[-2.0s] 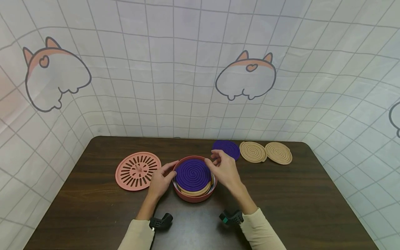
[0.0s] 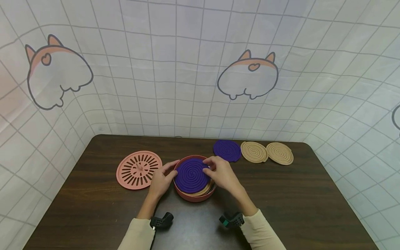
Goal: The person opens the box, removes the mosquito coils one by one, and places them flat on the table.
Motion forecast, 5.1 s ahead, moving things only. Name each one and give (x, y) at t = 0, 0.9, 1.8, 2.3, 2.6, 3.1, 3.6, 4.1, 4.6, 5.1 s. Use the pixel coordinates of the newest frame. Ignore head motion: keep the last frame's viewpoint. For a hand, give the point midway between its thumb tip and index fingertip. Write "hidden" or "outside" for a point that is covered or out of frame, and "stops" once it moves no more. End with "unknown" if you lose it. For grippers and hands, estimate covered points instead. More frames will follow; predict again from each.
purple spiral mosquito coil: (191, 176) (192, 177) (192, 177) (192, 177) (194, 174) (199, 173) (206, 169) (216, 164) (224, 162) (230, 162)
right hand: (203, 166) (201, 169) (201, 169) (202, 169) (204, 167) (209, 166) (217, 163) (226, 159) (234, 159) (240, 159)

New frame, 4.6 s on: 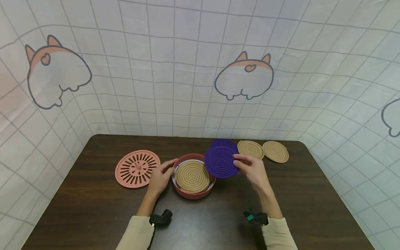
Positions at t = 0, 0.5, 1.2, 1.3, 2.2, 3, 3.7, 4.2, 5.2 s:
purple spiral mosquito coil: (222, 161) (228, 161) (229, 164) (230, 165) (229, 169) stops
right hand: (232, 158) (237, 158) (239, 161) (238, 162) (235, 165) (238, 165) (239, 167) (240, 167) (239, 157)

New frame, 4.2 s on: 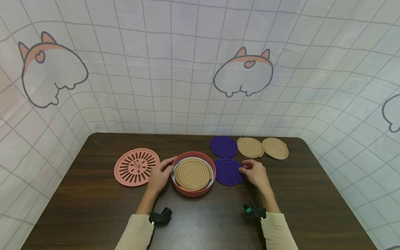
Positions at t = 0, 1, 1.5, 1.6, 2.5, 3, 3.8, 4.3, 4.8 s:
right hand: (240, 164) (239, 155) (234, 154) (233, 154) (219, 153) (212, 152) (202, 158) (199, 160) (197, 161)

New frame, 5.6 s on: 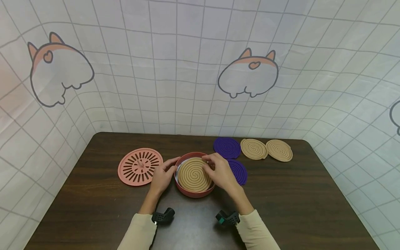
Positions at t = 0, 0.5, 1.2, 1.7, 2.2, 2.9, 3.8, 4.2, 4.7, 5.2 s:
beige spiral mosquito coil: (194, 174) (195, 175) (195, 174) (195, 174) (196, 173) (196, 173) (200, 170) (205, 168) (215, 166) (220, 165)
right hand: (202, 161) (204, 160) (203, 166) (203, 169) (204, 167) (204, 166) (208, 163) (215, 162) (223, 160) (229, 160)

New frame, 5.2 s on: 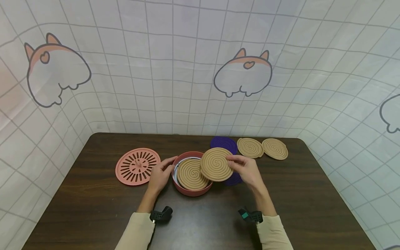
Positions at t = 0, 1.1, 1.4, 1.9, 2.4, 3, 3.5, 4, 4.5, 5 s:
beige spiral mosquito coil: (217, 164) (239, 160) (243, 161) (249, 162) (256, 165) (261, 168) stops
right hand: (226, 159) (245, 156) (249, 156) (254, 158) (261, 160) (265, 163) (265, 165) (265, 166) stops

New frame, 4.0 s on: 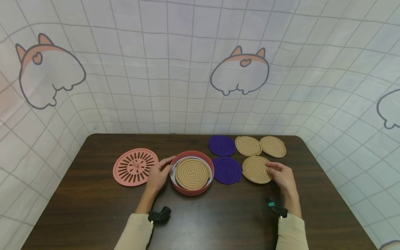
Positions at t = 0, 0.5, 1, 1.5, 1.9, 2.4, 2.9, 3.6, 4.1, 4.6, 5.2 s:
right hand: (263, 165) (263, 165) (263, 167) (264, 163) (263, 159) (259, 154) (253, 153) (244, 151) (237, 151) (229, 152) (220, 151)

